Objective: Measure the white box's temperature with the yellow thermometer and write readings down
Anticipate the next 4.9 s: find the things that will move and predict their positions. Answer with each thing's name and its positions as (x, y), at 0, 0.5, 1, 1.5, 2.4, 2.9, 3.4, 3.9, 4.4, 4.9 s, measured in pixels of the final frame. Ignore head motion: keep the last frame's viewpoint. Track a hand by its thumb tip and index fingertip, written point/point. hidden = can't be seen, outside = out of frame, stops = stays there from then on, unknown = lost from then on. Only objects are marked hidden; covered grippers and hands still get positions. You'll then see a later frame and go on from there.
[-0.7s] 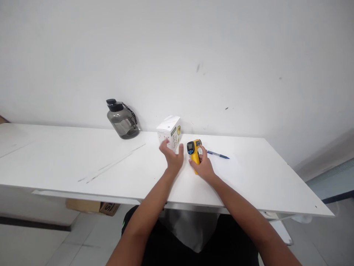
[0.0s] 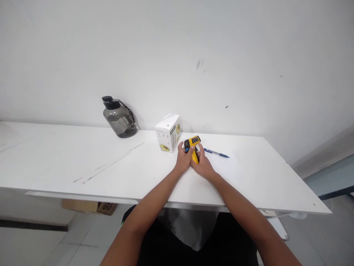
yellow infrared thermometer: (193, 147) (189, 149) (189, 147) (190, 146) (185, 143) stops
blue pen: (217, 153) (217, 153) (217, 153) (217, 153) (215, 152) (215, 152) (214, 147) (213, 147) (213, 146) (217, 145)
left hand: (193, 146)/(183, 142) (187, 144)/(182, 144) (188, 145)/(177, 142) (193, 148)/(188, 144) (192, 150)/(181, 143) (189, 150)/(179, 143) (187, 152)/(178, 143) (187, 152)/(178, 144) (188, 150)/(181, 144) (208, 173)/(208, 161)
right hand: (191, 159)/(199, 143) (187, 168)/(188, 151) (192, 158)/(193, 148) (192, 158)/(191, 148) (218, 155)/(219, 153) (219, 154)/(218, 154) (219, 150)/(218, 149) (217, 150)/(216, 150) (216, 149)/(215, 149) (209, 144)/(210, 145)

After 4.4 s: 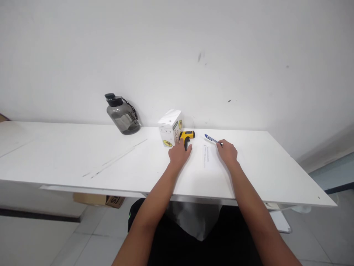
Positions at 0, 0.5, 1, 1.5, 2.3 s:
blue pen: (215, 141) (219, 139) (222, 157) (221, 153) (221, 153)
left hand: (190, 145)/(184, 139) (211, 167)/(211, 156) (211, 164)/(210, 151) (211, 164)/(209, 152) unknown
right hand: (219, 144)/(218, 144) (211, 139)/(213, 139) (211, 152)/(209, 148) (211, 156)/(210, 159) (211, 157)/(210, 160)

